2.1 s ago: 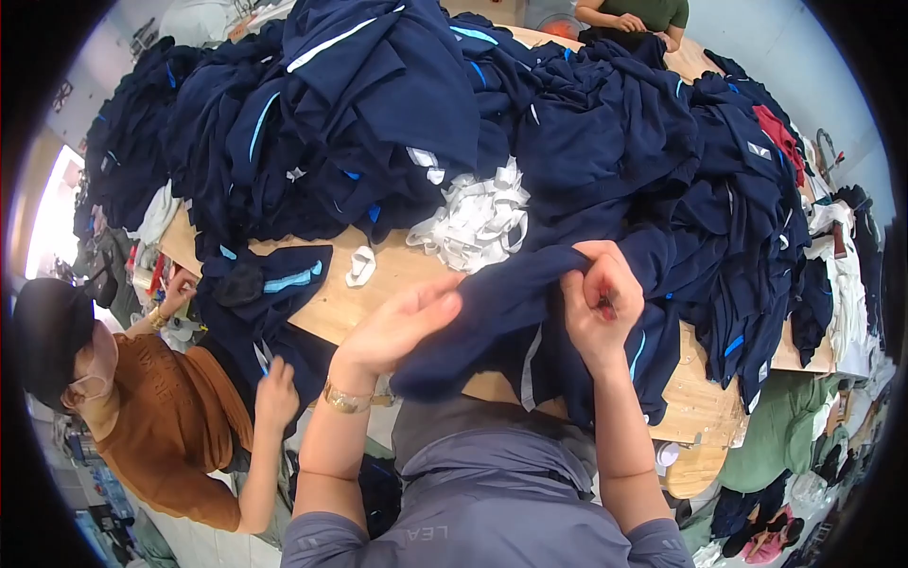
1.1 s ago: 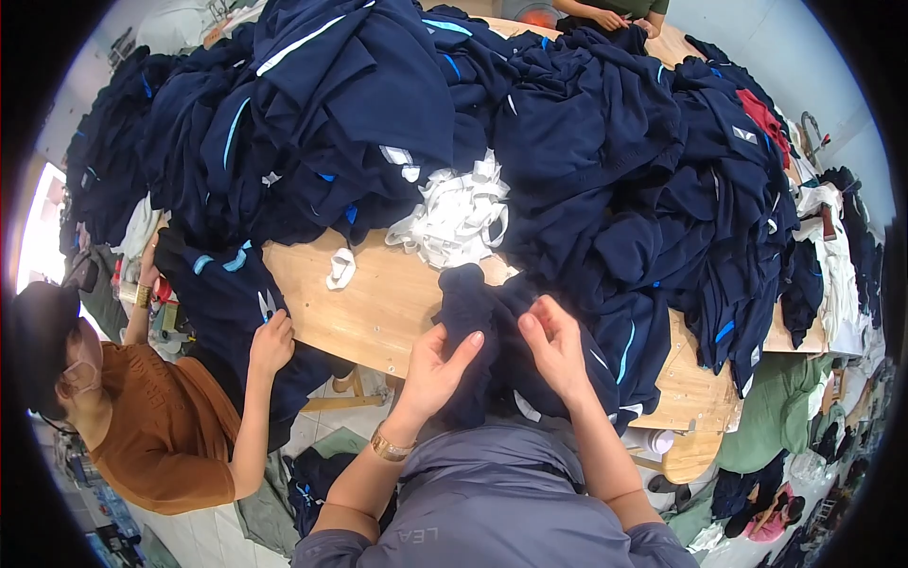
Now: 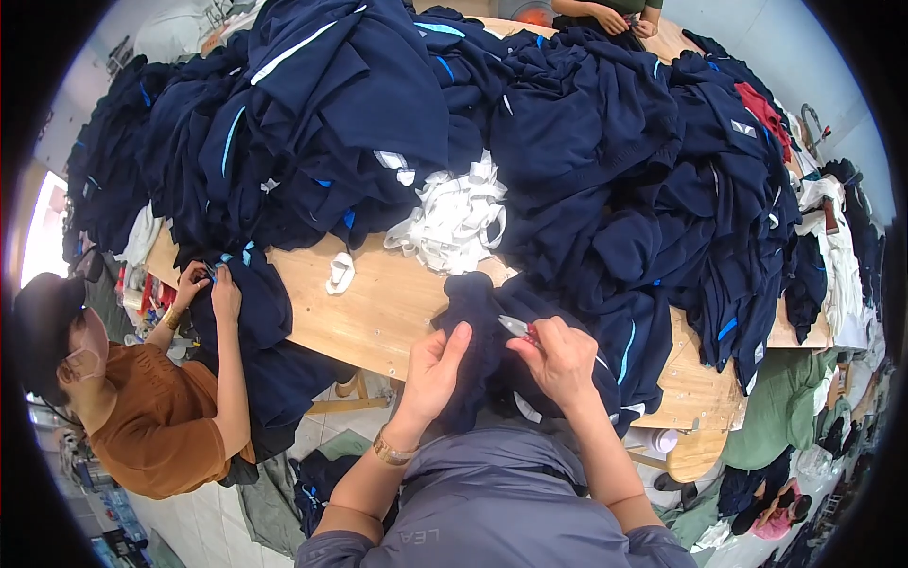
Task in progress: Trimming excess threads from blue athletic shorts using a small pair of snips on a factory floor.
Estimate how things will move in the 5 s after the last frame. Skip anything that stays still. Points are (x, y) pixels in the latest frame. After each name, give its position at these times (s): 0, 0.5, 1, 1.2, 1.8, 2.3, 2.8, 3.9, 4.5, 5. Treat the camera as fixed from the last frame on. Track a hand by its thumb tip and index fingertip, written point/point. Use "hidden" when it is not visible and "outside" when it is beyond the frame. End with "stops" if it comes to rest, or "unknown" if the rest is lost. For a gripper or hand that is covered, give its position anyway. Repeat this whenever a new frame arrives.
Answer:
navy athletic shorts: (504, 348) (499, 349) (498, 349) (507, 345) (470, 275) (482, 281) (508, 286) (520, 272) stops
red-handled thread snips: (521, 329) (509, 336) (511, 334) (562, 304) (547, 304) (538, 304) (641, 162) (496, 322) stops
left hand: (463, 324)/(466, 355) (460, 326)/(465, 358) (457, 327)/(465, 356) (442, 323)/(456, 318) (252, 315)/(282, 282) (349, 305)/(360, 303) (372, 309)/(359, 298) (447, 295)/(451, 308) (447, 292)/(452, 308) (453, 294)/(458, 310)
right hand: (506, 345)/(536, 337) (496, 352)/(530, 344) (499, 348)/(529, 343) (545, 317)/(566, 322) (687, 140)/(705, 160) (538, 316)/(547, 301) (630, 182)/(647, 182) (485, 320)/(484, 302) (489, 335)/(521, 325) (487, 338)/(519, 324)

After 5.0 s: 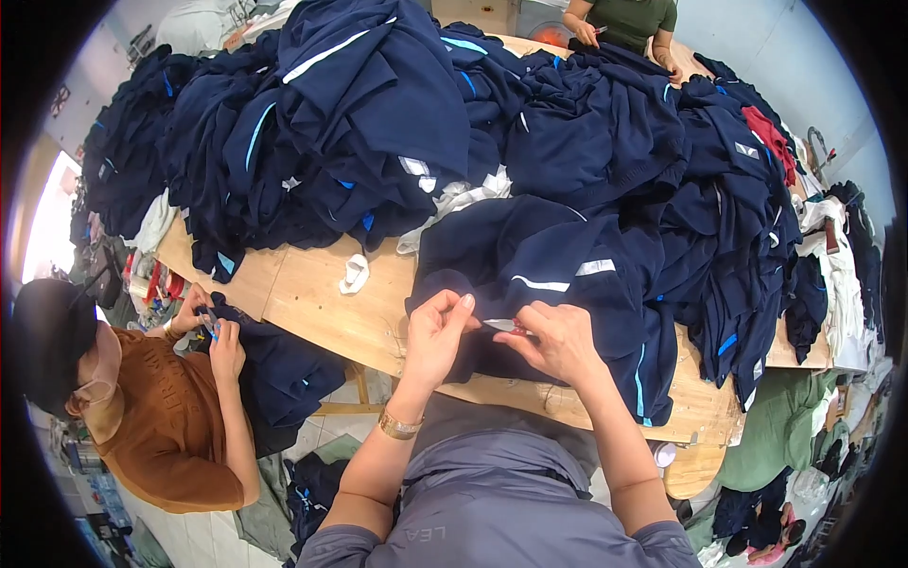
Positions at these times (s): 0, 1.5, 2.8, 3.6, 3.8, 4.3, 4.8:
navy athletic shorts: (528, 284) (515, 280) (498, 293) (497, 292) (501, 292) (501, 292) (502, 282)
red-handled thread snips: (508, 327) (620, 285) (565, 306) (539, 320) (559, 308) (544, 368) (551, 337)
left hand: (468, 296)/(471, 312) (582, 279)/(599, 244) (473, 290)/(486, 286) (479, 294)/(492, 299) (487, 300)/(491, 300) (489, 299)/(493, 298) (506, 308)/(505, 305)
right hand: (498, 341)/(529, 329) (597, 295)/(615, 291) (553, 314)/(570, 313) (528, 332)/(553, 326) (535, 322)/(551, 315) (524, 352)/(526, 337) (531, 327)/(533, 307)

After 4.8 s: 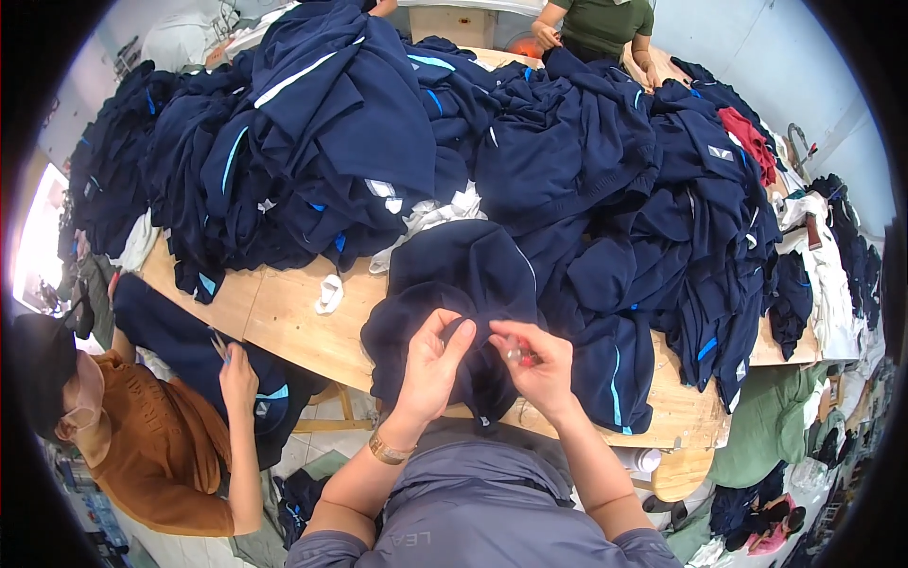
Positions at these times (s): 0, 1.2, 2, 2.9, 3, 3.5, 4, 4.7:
red-handled thread snips: (516, 354) (526, 337) (508, 345) (492, 397) (514, 379) (518, 342) (534, 330) (533, 338)
left hand: (469, 327)/(469, 324) (469, 325)/(468, 325) (466, 323)/(470, 322) (466, 323)/(468, 322) (465, 322)/(468, 321) (465, 322)/(469, 322) (467, 325)/(470, 324) (478, 345)/(481, 351)
right hand: (496, 344)/(497, 324) (508, 352)/(540, 350) (496, 356)/(532, 353) (483, 373)/(486, 363) (489, 371)/(502, 356) (502, 355)/(533, 349) (515, 338)/(540, 338) (526, 335)/(534, 325)

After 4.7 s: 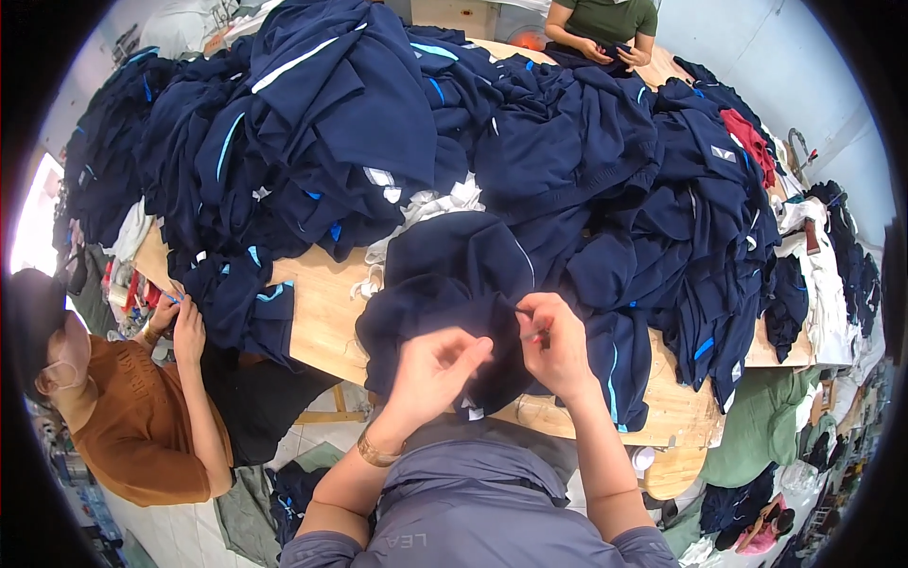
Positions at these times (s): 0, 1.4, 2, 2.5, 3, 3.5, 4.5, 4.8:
navy athletic shorts: (454, 301) (454, 306) (454, 305) (454, 306) (455, 306) (455, 305) (498, 324) (489, 328)
red-handled thread snips: (533, 332) (511, 345) (521, 333) (512, 345) (517, 340) (508, 347) (707, 343) (672, 346)
left hand: (477, 338)/(480, 344) (471, 337)/(479, 325) (475, 340)/(484, 327) (472, 339)/(482, 326) (474, 339)/(482, 326) (474, 339)/(483, 329) (354, 303)/(369, 304) (376, 310)/(364, 303)
right hand: (526, 329)/(535, 319) (503, 356)/(528, 355) (508, 345)/(533, 350) (500, 357)/(529, 357) (502, 356)/(533, 359) (497, 361)/(531, 361) (681, 333)/(691, 340) (644, 342)/(657, 338)

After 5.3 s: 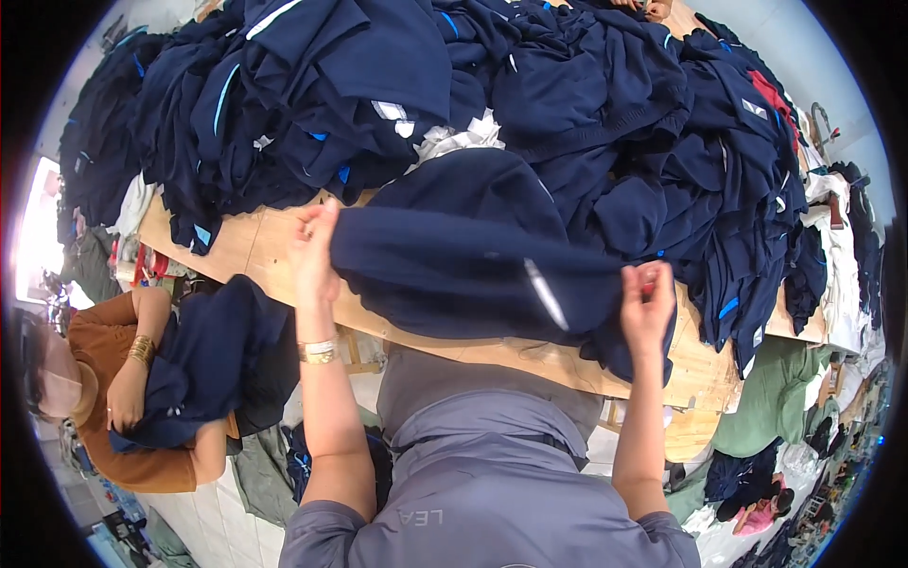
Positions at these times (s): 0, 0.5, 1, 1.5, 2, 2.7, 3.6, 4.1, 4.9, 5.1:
navy athletic shorts: (475, 258) (497, 257) (504, 317) (502, 281) (524, 293) (535, 303) (549, 285) (548, 284) (542, 285) (529, 300)
red-handled thread snips: (648, 284) (635, 230) (758, 283) (605, 193) (638, 311) (648, 309) (534, 301) (543, 301) (547, 293) (574, 286)
left hand: (332, 207)/(326, 210) (399, 219)/(378, 215) (357, 281)/(366, 242) (412, 180)/(397, 163) (404, 326)/(390, 288) (521, 277)/(515, 269) (525, 264)/(532, 246) (511, 255)/(519, 240) (508, 256)/(513, 238) (461, 228)/(447, 217)
right hand: (624, 269)/(639, 283) (598, 248)/(633, 243) (721, 284)/(731, 292) (589, 215)/(598, 208) (629, 311)/(633, 307) (622, 298)/(638, 305) (518, 296)/(532, 279) (528, 310)/(546, 311) (526, 305)/(549, 311) (562, 290)/(566, 301)

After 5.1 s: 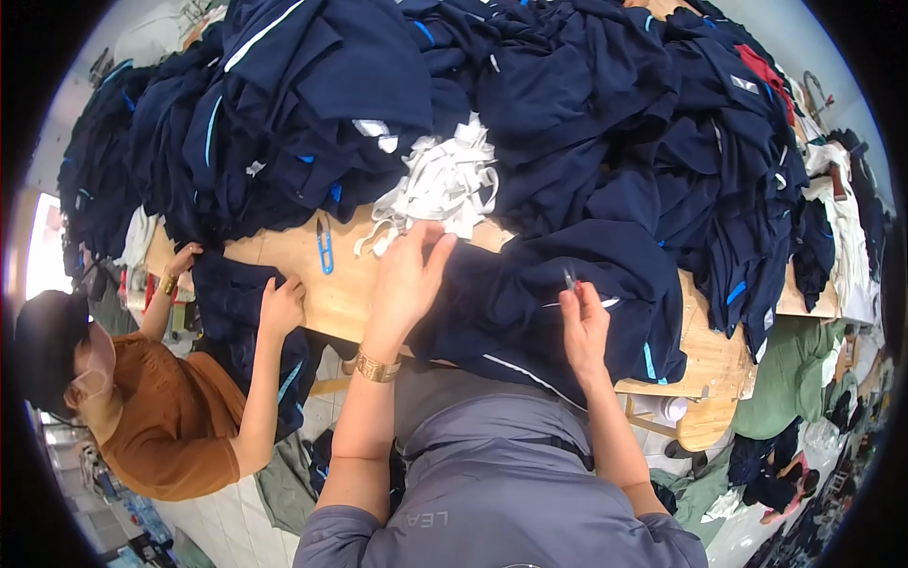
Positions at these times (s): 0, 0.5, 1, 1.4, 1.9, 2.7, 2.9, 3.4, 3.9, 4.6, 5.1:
navy athletic shorts: (532, 301) (521, 304) (525, 292) (518, 298) (531, 297) (526, 293) (528, 295) (541, 303) (532, 295) (501, 291) (515, 285)
red-handled thread snips: (573, 285) (553, 281) (541, 266) (554, 249) (508, 292) (501, 300) (509, 294) (701, 288) (542, 312) (597, 290) (552, 305)
left hand: (454, 238)/(441, 227) (467, 307)/(450, 300) (445, 284)/(443, 283) (467, 290)/(462, 284) (462, 281)/(455, 277) (455, 281)/(445, 271) (459, 278)/(449, 268) (386, 264)/(368, 245) (502, 301)/(483, 252) (512, 305)/(507, 326) (503, 285)/(515, 290)
right hand: (561, 290)/(567, 301) (546, 292)/(541, 310) (496, 290)/(515, 284) (509, 271)/(526, 270) (487, 313)/(500, 301) (494, 317)/(526, 308) (506, 309)/(534, 300) (676, 277)/(682, 290) (525, 296)/(535, 287) (570, 295)/(580, 295) (540, 314)/(561, 323)

